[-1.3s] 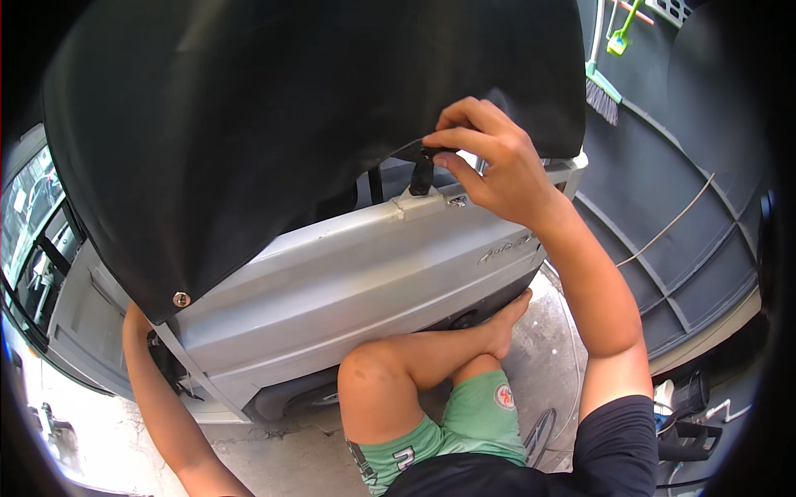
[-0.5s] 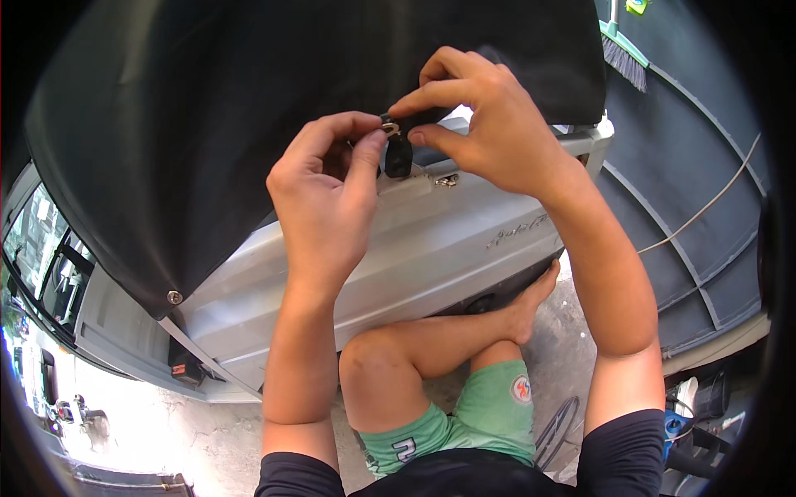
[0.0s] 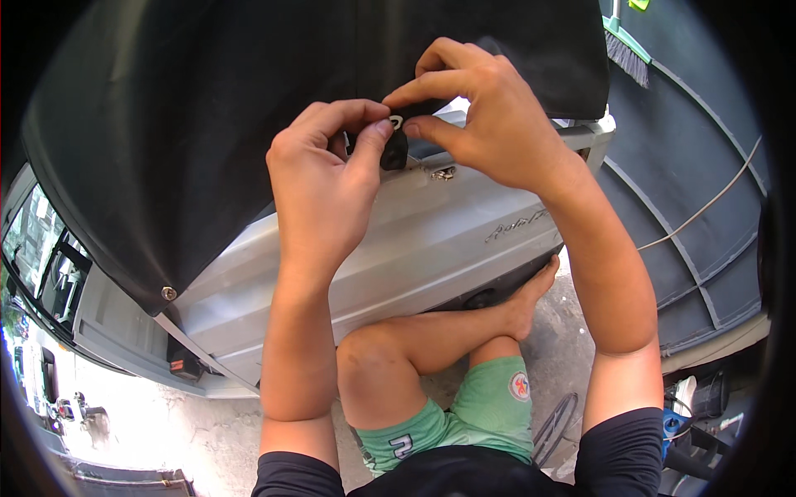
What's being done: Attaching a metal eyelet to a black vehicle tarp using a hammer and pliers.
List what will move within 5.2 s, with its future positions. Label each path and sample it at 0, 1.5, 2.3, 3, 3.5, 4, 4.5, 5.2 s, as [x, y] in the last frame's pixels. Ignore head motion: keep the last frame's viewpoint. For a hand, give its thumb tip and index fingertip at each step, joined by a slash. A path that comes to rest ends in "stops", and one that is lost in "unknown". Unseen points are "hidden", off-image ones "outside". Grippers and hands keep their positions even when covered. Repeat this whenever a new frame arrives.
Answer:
black vehicle tarp: [292, 81] [251, 133] [248, 139] [460, 63] [451, 70] [398, 63] [472, 35] [238, 168]
metal eyelet ring: [394, 122] [400, 113] [391, 118] hidden hidden [376, 164] hidden hidden
left hand: [384, 121]/[380, 111] [390, 113]/[374, 117] [401, 118]/[383, 109] [290, 121]/[283, 101] [289, 118]/[295, 95] [355, 103]/[342, 105] [448, 96]/[442, 83] [411, 103]/[405, 106]
right hand: [417, 124]/[401, 103] [417, 112]/[427, 89] [410, 104]/[426, 88] [433, 129]/[434, 126] [369, 123]/[373, 112] [403, 204]/[403, 181] [343, 177]/[346, 165] [429, 135]/[427, 96]

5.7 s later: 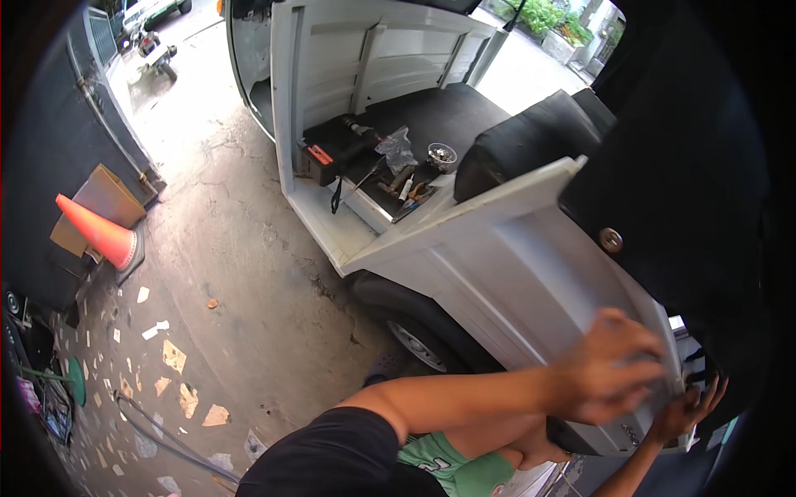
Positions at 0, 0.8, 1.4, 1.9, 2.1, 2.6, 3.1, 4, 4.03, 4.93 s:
black vehicle tarp: [678, 186] [688, 204] [668, 214] [739, 299] [739, 306] [734, 293] [737, 280] [715, 283] [713, 281] [707, 286]
metal eyelet ring: hidden hidden hidden hidden [707, 350] [707, 353] [707, 352] [711, 364] stops
ball-peen hammer: [398, 181] [390, 172] [312, 165] [679, 408] [667, 395] [667, 398] [669, 399] [700, 424] [699, 430] [700, 408]
left hand: [630, 385]/[645, 358] [386, 191]/[382, 181] [251, 168]/[279, 154] [709, 373]/[700, 356] [705, 355]/[700, 338] [711, 356]/[703, 335] [710, 354]/[707, 328] [706, 352]/[714, 355] [706, 352]/[714, 354] [712, 359]/[719, 358]
right hand: [701, 386]/[718, 376] [703, 390]/[718, 382] [693, 377]/[710, 368] [696, 378]/[708, 366] [694, 375]/[709, 365] [684, 387]/[704, 384] [642, 397]/[670, 390] [676, 418]/[697, 412] [675, 425]/[695, 419] [677, 412]/[696, 401]

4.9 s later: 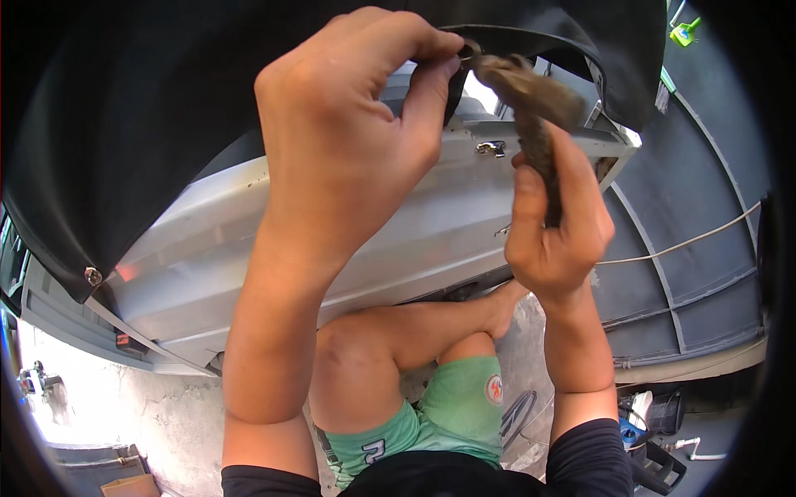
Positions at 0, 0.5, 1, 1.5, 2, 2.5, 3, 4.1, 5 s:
black vehicle tarp: [199, 75] [210, 66] [207, 77] [211, 40] [213, 25] [222, 22] [228, 20] [279, 5] [201, 52]
ball-peen hammer: [532, 124] [533, 104] [554, 104] [591, 128] [606, 154] [540, 115] [560, 114] [555, 134] [573, 82]
left hand: [449, 48]/[456, 26] [448, 56]/[460, 33] [450, 56]/[444, 37] [432, 55]/[436, 40] [421, 57]/[428, 43] [423, 61]/[430, 47] [423, 58]/[430, 43] [435, 73]/[437, 54] [443, 42]/[425, 38]
right hand: [530, 162]/[544, 114] [537, 140]/[551, 88] [541, 143]/[541, 87] [550, 162]/[557, 112] [560, 184]/[623, 127] [512, 150]/[573, 92] [528, 148]/[575, 94] [529, 166]/[581, 117] [576, 119]/[607, 49]

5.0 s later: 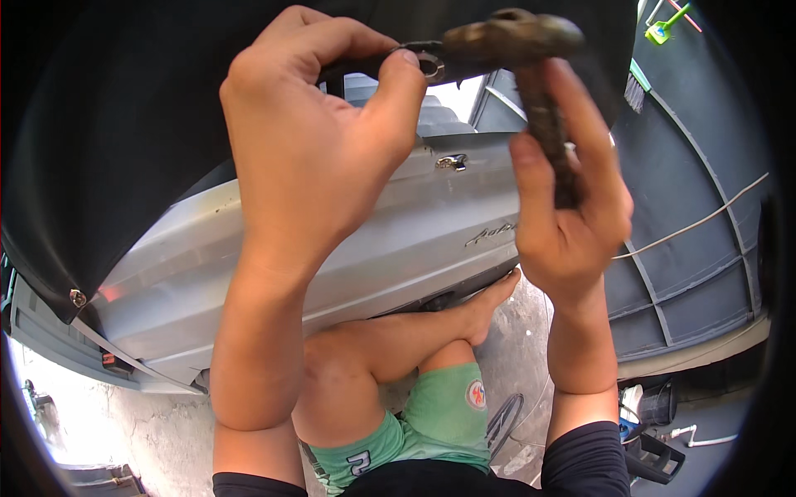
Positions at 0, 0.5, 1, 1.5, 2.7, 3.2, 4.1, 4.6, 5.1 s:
black vehicle tarp: [174, 81] [194, 56] [205, 52] [209, 57] [171, 50] [227, 23] [223, 64] [214, 77] [200, 83]
ball-peen hammer: [532, 93] [516, 83] [523, 68] [498, 79] [507, 187] [472, 197] [496, 127] [502, 122] [503, 232]
left hand: [403, 62]/[386, 58] [401, 70]/[385, 75] [406, 67]/[387, 74] [411, 72]/[393, 78] [408, 68]/[378, 69] [390, 78]/[370, 65] [402, 77]/[395, 59] [401, 95]/[405, 61] [399, 84]/[406, 55]
right hand: [537, 130]/[566, 57] [532, 130]/[525, 55] [552, 113]/[524, 27] [547, 121]/[514, 45] [514, 181]/[529, 145] [509, 192]/[477, 175] [525, 154]/[516, 99] [521, 138]/[510, 88] [514, 211]/[497, 205]

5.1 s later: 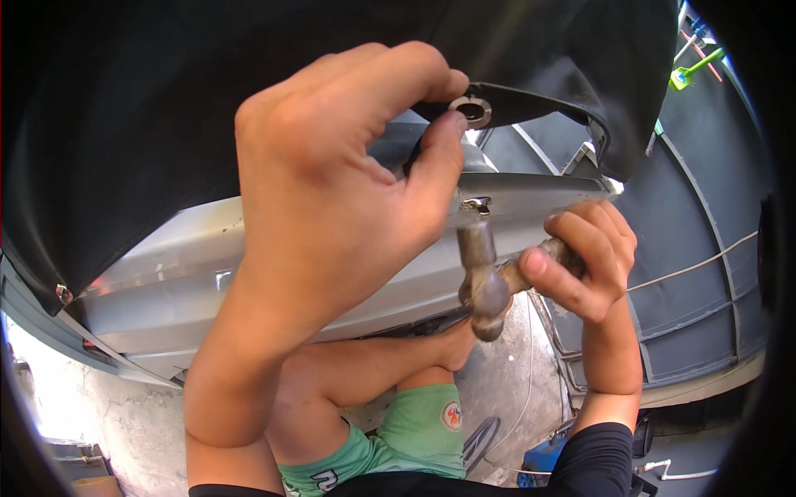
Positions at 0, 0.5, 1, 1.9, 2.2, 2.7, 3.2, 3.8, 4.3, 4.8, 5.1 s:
black vehicle tarp: [211, 81] [213, 62] [230, 63] [205, 71] [201, 47] [188, 58] [191, 54] [158, 91] [255, 106] [291, 86] [296, 82]
metal eyelet ring: [471, 112] [470, 111] [469, 110] [465, 114] [488, 117] [490, 112] hidden hidden [460, 115] [485, 117] [488, 112]
ball-peen hammer: [510, 276] [514, 194] [524, 176] [589, 186] [570, 213] [572, 171] [543, 151] [488, 215] [441, 266] [468, 260] [454, 228]
left hand: [429, 113]/[442, 84] [434, 114]/[443, 86] [419, 121]/[442, 90] [399, 113]/[436, 78] [417, 87]/[440, 69] [496, 94]/[471, 77] [473, 94]/[457, 72] [484, 107]/[468, 85] [478, 99]/[409, 60] [504, 106]/[422, 68] [513, 100]/[421, 68]
right hand: [521, 253]/[510, 253] [530, 188]/[528, 156] [529, 193]/[548, 139] [558, 216]/[589, 163] [558, 235]/[592, 186] [546, 205]/[572, 157] [530, 179]/[544, 135] [575, 160]/[570, 133] [472, 265]/[463, 215] [503, 256]/[512, 207] [499, 239]/[510, 192]

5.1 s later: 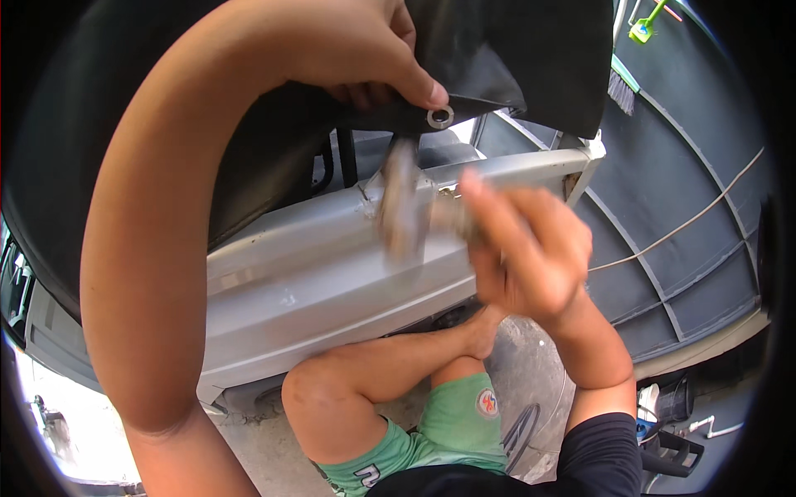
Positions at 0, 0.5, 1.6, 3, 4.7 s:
black vehicle tarp: [292, 124] [331, 122] [376, 101] [378, 85] [349, 70]
metal eyelet ring: [440, 117] hidden [431, 118] [436, 121] [458, 187]
ball-peen hammer: [435, 214] [464, 176] [436, 199] [503, 166] [550, 206]
left hand: [457, 102]/[382, 95] [391, 145]/[394, 107] [384, 131]/[436, 111] [379, 133]/[456, 98] [456, 182]/[451, 178]
right hand: [479, 217]/[469, 175] [491, 199]/[488, 156] [485, 212]/[474, 165] [479, 197]/[498, 153] [491, 181]/[483, 227]

